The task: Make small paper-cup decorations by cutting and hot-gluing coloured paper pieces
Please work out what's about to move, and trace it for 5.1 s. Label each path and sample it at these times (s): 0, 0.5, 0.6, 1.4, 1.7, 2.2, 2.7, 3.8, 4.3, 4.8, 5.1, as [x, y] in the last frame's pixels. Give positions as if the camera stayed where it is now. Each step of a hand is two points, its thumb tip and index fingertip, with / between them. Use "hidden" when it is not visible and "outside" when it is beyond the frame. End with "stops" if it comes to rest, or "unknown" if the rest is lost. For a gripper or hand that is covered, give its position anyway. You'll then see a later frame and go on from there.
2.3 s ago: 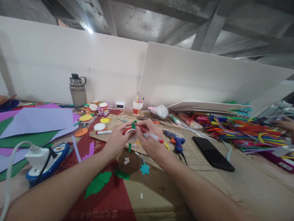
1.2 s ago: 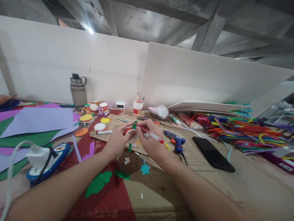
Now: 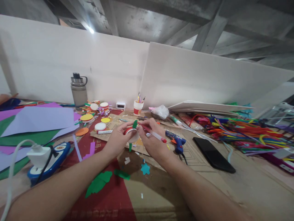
red paper-cup drum with green tabs: [132, 133] [132, 133] [132, 133] [123, 127] [121, 126] [122, 123] [130, 125] [123, 121] [123, 121] stops
red and clear pen: [155, 134] [155, 135] [155, 134] [139, 142] [136, 149] [134, 145] stops
blue hot glue gun: [177, 141] [177, 141] [177, 141] [177, 141] [177, 141] [177, 141] [177, 141] [177, 141] [172, 135] [180, 131] [178, 116]
left hand: [137, 130]/[138, 121] [137, 130]/[137, 120] [137, 130]/[138, 120] [126, 125]/[124, 119] [125, 123]/[122, 119] [125, 121]/[122, 118] [134, 127]/[132, 121] [128, 122]/[124, 119] [127, 121]/[124, 119] [126, 122]/[125, 120] [124, 122]/[125, 119]
right hand: [140, 127]/[140, 126] [140, 127]/[140, 127] [140, 127]/[140, 127] [139, 139]/[134, 136] [138, 143]/[135, 142] [134, 132]/[130, 133] [134, 129]/[131, 129] [152, 120]/[149, 120] [172, 139]/[177, 139] [183, 134]/[186, 137] [171, 123]/[175, 124]

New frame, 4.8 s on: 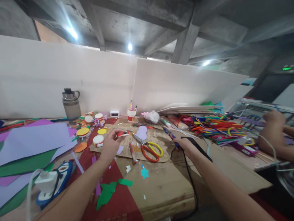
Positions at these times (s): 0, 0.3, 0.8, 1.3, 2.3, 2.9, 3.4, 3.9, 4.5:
red paper-cup drum with green tabs: [121, 134] [123, 133] [122, 135] [123, 135] [123, 135] [123, 135] [121, 132] [112, 129] [111, 129]
blue hot glue gun: [171, 136] [168, 124] [150, 130] [148, 131] [148, 132] [148, 132] [154, 125] [166, 132] [167, 141]
left hand: [125, 135]/[124, 133] [124, 136]/[125, 134] [121, 136]/[123, 136] [121, 137]/[123, 136] [121, 137]/[123, 136] [121, 137]/[123, 136] [120, 135]/[121, 132] [115, 131]/[114, 128] [114, 130]/[111, 127]
right hand: [173, 138]/[176, 140] [163, 131]/[166, 131] [147, 139]/[145, 137] [148, 140]/[147, 140] [147, 141]/[146, 140] [148, 141]/[146, 139] [154, 133]/[153, 134] [165, 136]/[167, 138] [124, 148]/[123, 149]

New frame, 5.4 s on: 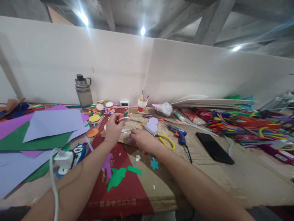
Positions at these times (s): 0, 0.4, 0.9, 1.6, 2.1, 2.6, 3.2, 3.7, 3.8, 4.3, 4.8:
red paper-cup drum with green tabs: [123, 117] [124, 118] [125, 118] [125, 119] [134, 127] [135, 126] [136, 124] stops
left hand: [126, 119]/[123, 116] [126, 119]/[123, 116] [126, 121]/[125, 117] [128, 121]/[125, 117] [136, 126]/[132, 123] [136, 126]/[133, 122] [135, 127]/[133, 124] [134, 127]/[132, 123] stops
right hand: [133, 139]/[132, 139] [132, 141]/[131, 141] [133, 141]/[133, 140] [135, 136]/[132, 137] [143, 121]/[143, 121] [142, 122]/[142, 121] [147, 117]/[146, 118] [144, 121]/[142, 121] [144, 121]/[142, 121] [142, 121]/[140, 122] [141, 122]/[141, 114]

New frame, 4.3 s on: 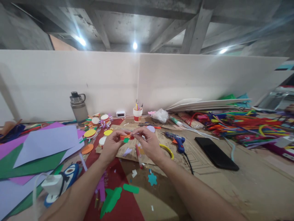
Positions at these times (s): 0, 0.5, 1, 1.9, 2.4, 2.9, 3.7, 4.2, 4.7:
red paper-cup drum with green tabs: [127, 136] [128, 137] [128, 139] [128, 139] [127, 137] [120, 133] [126, 136] [127, 136] [120, 132]
left hand: [128, 140]/[126, 136] [129, 138]/[126, 134] [130, 138]/[128, 134] [130, 138]/[128, 135] [129, 137]/[127, 133] [122, 133]/[119, 130] [126, 138]/[123, 134] [128, 141]/[127, 138] [122, 133]/[119, 129]
right hand: [134, 134]/[132, 135] [134, 135]/[133, 127] [134, 133]/[132, 137] [133, 134]/[132, 135] [134, 133]/[133, 131] [131, 150]/[129, 150] [133, 135]/[137, 138] [146, 128]/[142, 126] [140, 130]/[141, 133]

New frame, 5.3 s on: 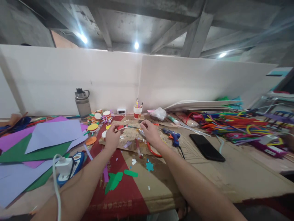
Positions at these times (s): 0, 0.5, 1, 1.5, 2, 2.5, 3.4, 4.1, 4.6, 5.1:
blue hot glue gun: [174, 136] [168, 131] [170, 133] [156, 114] [145, 127] [144, 129] [143, 129] [142, 131] [163, 121] [167, 129]
right hand: [141, 123]/[141, 127] [168, 133]/[174, 130] [172, 136]/[172, 135] [153, 124]/[153, 121] [143, 136]/[141, 133] [143, 137]/[141, 134] [142, 138]/[140, 131] [143, 138]/[140, 131] [162, 130]/[161, 129] unknown

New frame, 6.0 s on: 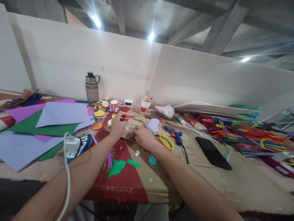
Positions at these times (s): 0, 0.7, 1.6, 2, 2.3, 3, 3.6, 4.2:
red paper-cup drum with green tabs: [127, 117] [127, 116] [138, 120] [138, 120] [138, 120] [137, 120] [134, 119] [138, 121]
left hand: [127, 118]/[128, 116] [129, 119]/[128, 116] [135, 123]/[138, 121] [136, 123]/[138, 121] [135, 122]/[138, 121] [135, 122]/[140, 117] [135, 119]/[133, 117] [141, 120]/[137, 117]
right hand: [136, 135]/[134, 135] [143, 125]/[144, 124] [144, 120]/[144, 119] [143, 122]/[142, 121] [143, 122]/[142, 121] [143, 123]/[141, 123] [148, 116]/[150, 111] [142, 121]/[142, 120]

